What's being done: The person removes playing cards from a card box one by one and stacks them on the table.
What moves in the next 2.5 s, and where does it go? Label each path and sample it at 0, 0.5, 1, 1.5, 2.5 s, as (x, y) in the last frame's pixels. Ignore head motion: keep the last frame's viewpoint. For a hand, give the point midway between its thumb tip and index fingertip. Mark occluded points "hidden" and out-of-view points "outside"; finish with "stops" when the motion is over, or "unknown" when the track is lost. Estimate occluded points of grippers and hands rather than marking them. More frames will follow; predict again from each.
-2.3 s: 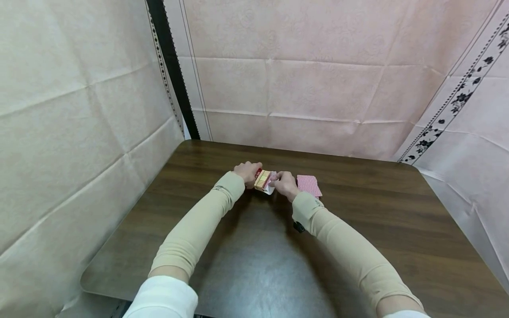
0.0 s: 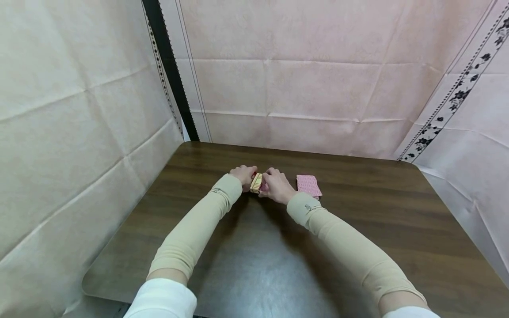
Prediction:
pink-backed playing card: (262, 185) (265, 187) (284, 174) (304, 181) (300, 181)
left hand: (251, 179) (249, 179) (239, 177) (241, 178) (245, 180)
right hand: (260, 190) (263, 190) (285, 178) (304, 179) (301, 183)

